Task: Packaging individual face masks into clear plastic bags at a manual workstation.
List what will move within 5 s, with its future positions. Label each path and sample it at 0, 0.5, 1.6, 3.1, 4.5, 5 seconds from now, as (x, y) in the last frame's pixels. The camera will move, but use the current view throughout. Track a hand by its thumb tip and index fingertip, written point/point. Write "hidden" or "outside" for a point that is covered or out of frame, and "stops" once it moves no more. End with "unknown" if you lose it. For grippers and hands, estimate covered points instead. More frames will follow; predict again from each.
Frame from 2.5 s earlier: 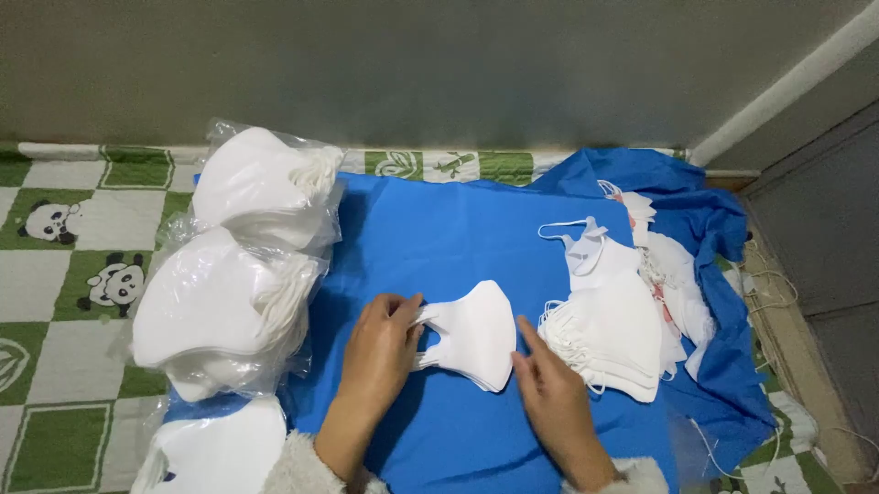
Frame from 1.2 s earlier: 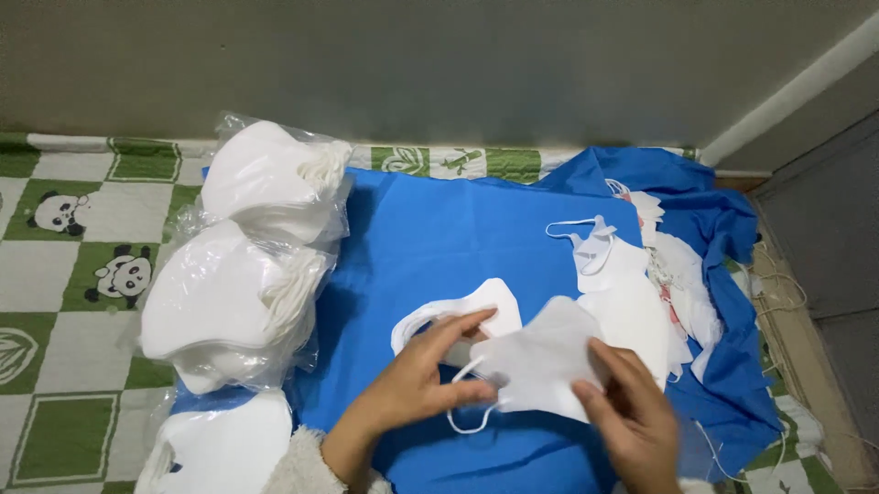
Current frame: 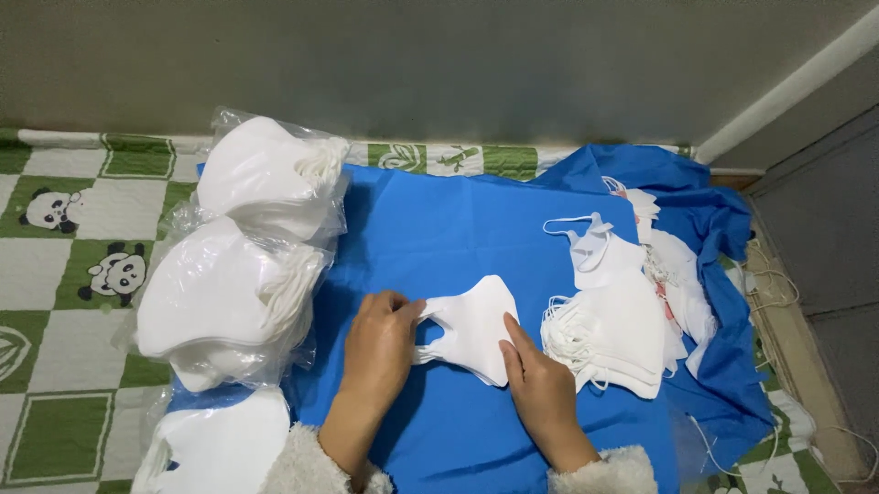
white face mask: (617, 317) (617, 317) (618, 316) (503, 341) (488, 322) (488, 322)
left hand: (415, 320)/(419, 305) (432, 335)/(422, 288) (437, 314)/(428, 276) (443, 334)/(449, 311) (434, 331)/(423, 286) (441, 325)/(427, 282)
right hand: (504, 349)/(508, 317) (635, 342)/(662, 312) (656, 338)/(660, 311) (544, 364)/(562, 310) (628, 342)/(640, 315) (631, 347)/(659, 324)

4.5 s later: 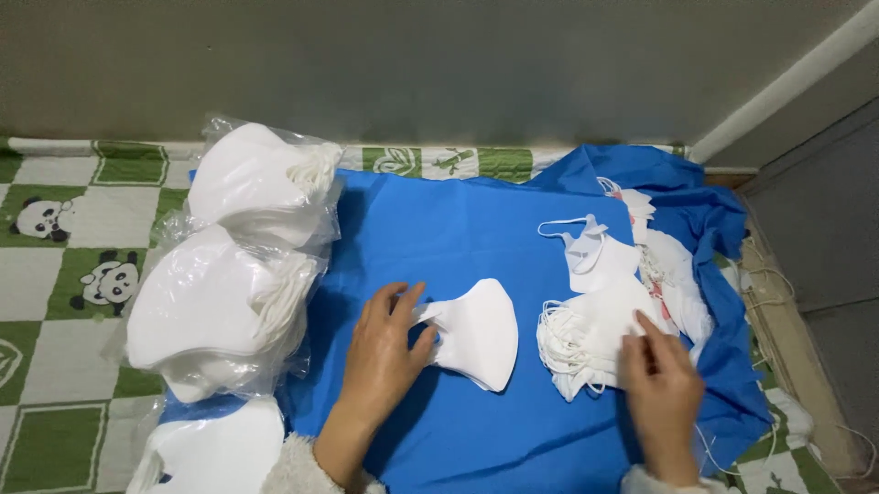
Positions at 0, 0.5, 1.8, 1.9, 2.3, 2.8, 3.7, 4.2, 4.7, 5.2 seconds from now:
white face mask: (611, 320) (611, 320) (572, 373) (536, 365) (482, 330) stops
left hand: (432, 334)/(420, 289) (438, 328)/(424, 285) (486, 390)/(483, 296) (485, 392)/(495, 338) (430, 325)/(436, 310) (424, 327)/(429, 307) (431, 326)/(434, 305) (427, 322)/(425, 302) (437, 323)/(425, 286) (437, 323)/(425, 285)
right hand: (625, 343)/(637, 315) (629, 348)/(657, 324) (598, 407)/(615, 365) (568, 396)/(579, 351) (512, 353)/(511, 318) (504, 353)/(512, 321) (511, 353)/(516, 317) (529, 360)/(545, 321) (622, 348)/(653, 315) (624, 348)/(653, 311)

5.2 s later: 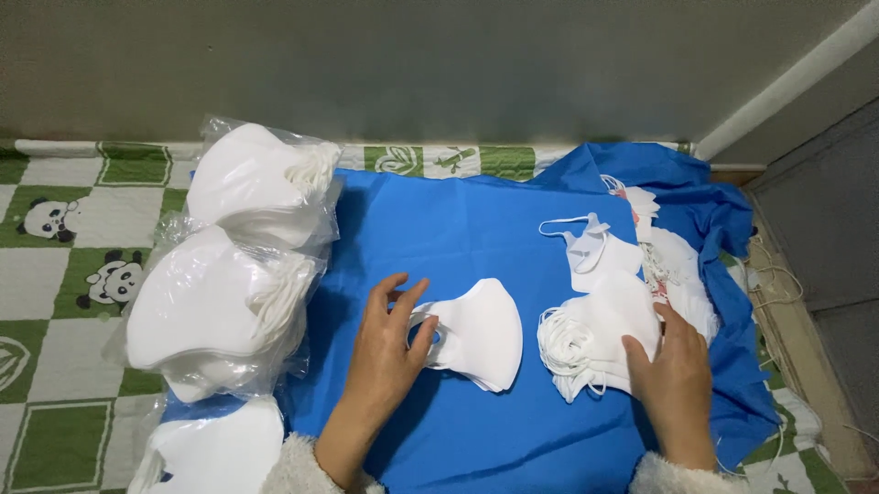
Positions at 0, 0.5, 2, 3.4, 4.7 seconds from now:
white face mask: (613, 320) (580, 347) (477, 331) (483, 331) hidden
white face mask: hidden hidden (615, 324) (615, 324) (484, 333)
left hand: (437, 321)/(425, 284) (482, 390)/(462, 282) (415, 338)/(419, 297) (434, 330)/(427, 290) (437, 325)/(440, 310)
right hand: (628, 346)/(658, 308) (609, 390)/(636, 343) (513, 353)/(519, 316) (627, 354)/(653, 319) (524, 353)/(522, 319)

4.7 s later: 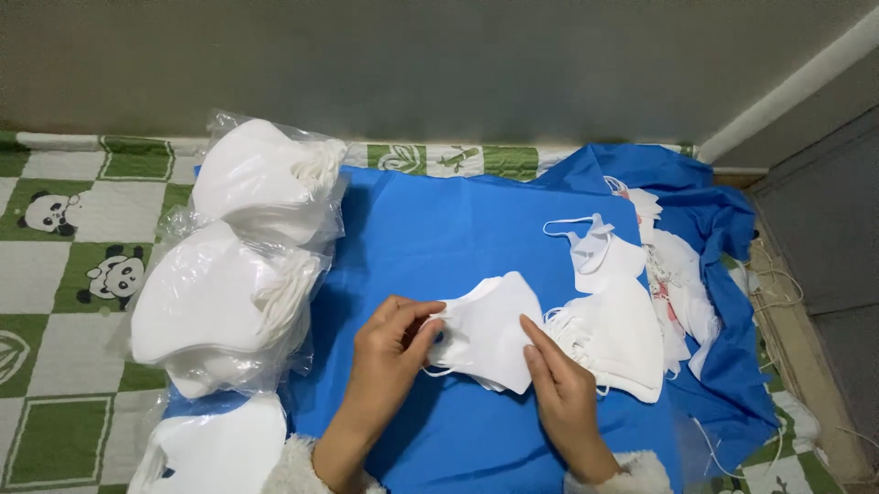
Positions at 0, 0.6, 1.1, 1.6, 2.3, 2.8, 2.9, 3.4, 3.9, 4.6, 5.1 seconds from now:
white face mask: (617, 327) (617, 327) (617, 327) (617, 327) (617, 327) (637, 328) (633, 338) (525, 339) (501, 330) (475, 331) (479, 330)
left hand: (441, 326)/(444, 310) (429, 326)/(433, 305) (422, 326)/(428, 306) (415, 329)/(422, 300) (423, 340)/(422, 296) (436, 327)/(445, 290) (447, 332)/(456, 297) (442, 330)/(447, 298) (442, 330)/(445, 300) (419, 337)/(425, 299) (417, 333)/(417, 298)
right hand: (527, 355)/(525, 321) (515, 351)/(515, 322) (510, 354)/(512, 319) (628, 347)/(642, 319) (629, 355)/(668, 312) (676, 359)/(696, 336) (674, 367)/(684, 349) (562, 362)/(574, 315) (547, 354)/(556, 314) (509, 353)/(515, 319) (525, 362)/(538, 318)

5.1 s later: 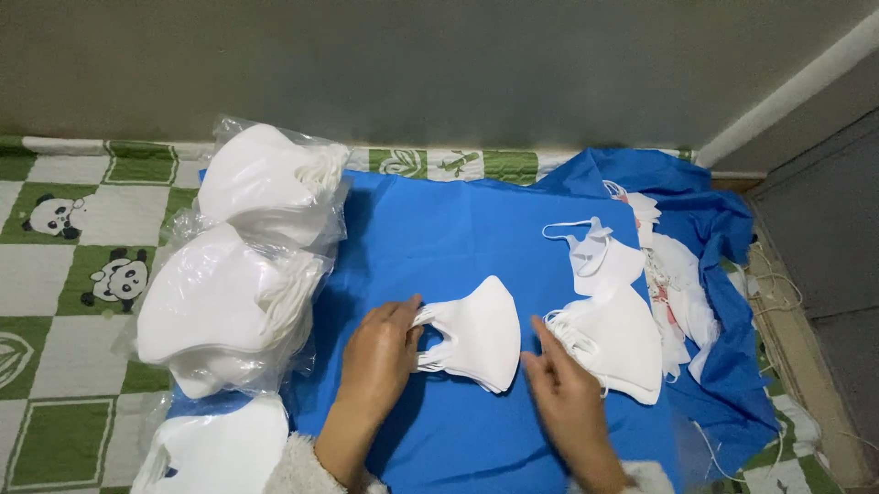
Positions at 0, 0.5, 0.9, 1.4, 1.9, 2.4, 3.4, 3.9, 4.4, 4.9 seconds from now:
stack of white face masks: (478, 335) (478, 335) (478, 335) (478, 335) (478, 335) (478, 335) (482, 340) (498, 333) (497, 344) (495, 342)
white face mask: (617, 338) (617, 338) (617, 338) (631, 336) (501, 348) (476, 332) hidden hidden hidden hidden
left hand: (418, 335)/(418, 300) (437, 337)/(419, 286) (434, 345)/(424, 289) (474, 355)/(453, 278) (442, 337)/(448, 314) (422, 324)/(421, 302) (472, 337)/(448, 308) (450, 336)/(461, 310) (468, 350)/(471, 308) (467, 358)/(478, 305)
right hand: (525, 363)/(537, 319) (630, 363)/(665, 331) (629, 361)/(652, 331) (643, 374)/(675, 309) (536, 366)/(531, 330) (504, 345)/(507, 311) (497, 345)/(525, 307) (498, 360)/(510, 307) (490, 365)/(533, 303) (476, 385)/(503, 322)

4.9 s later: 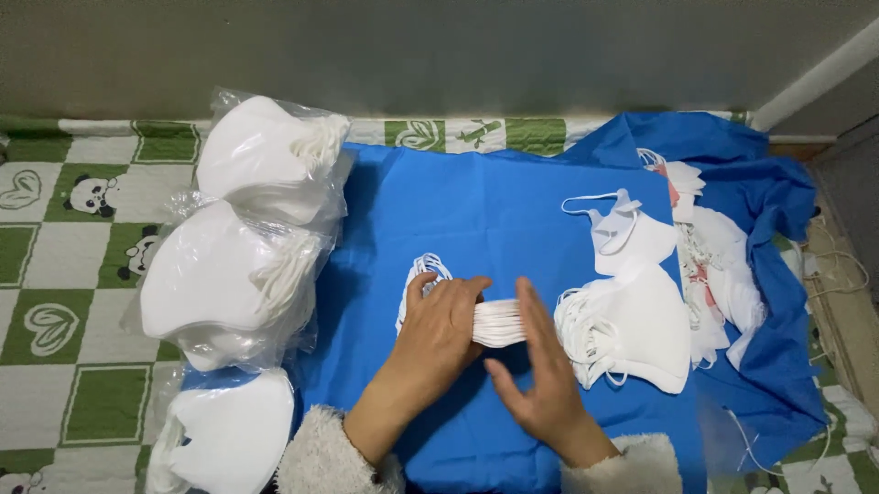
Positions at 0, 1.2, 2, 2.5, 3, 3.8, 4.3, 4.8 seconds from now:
stack of white face masks: (494, 321) (497, 312) (494, 315) (496, 320) (480, 317) (488, 302) stops
left hand: (480, 336)/(489, 282) (480, 331)/(484, 297) (481, 330)/(483, 295) (482, 330)/(482, 304) (447, 334)/(447, 287) (429, 307)/(424, 269) (441, 303)/(420, 268) (444, 291)/(412, 265)
right hand: (488, 364)/(516, 299) (502, 342)/(559, 271) (517, 342)/(576, 273) (503, 353)/(529, 278) (510, 314)/(512, 290) (594, 336)/(639, 288) outside outside

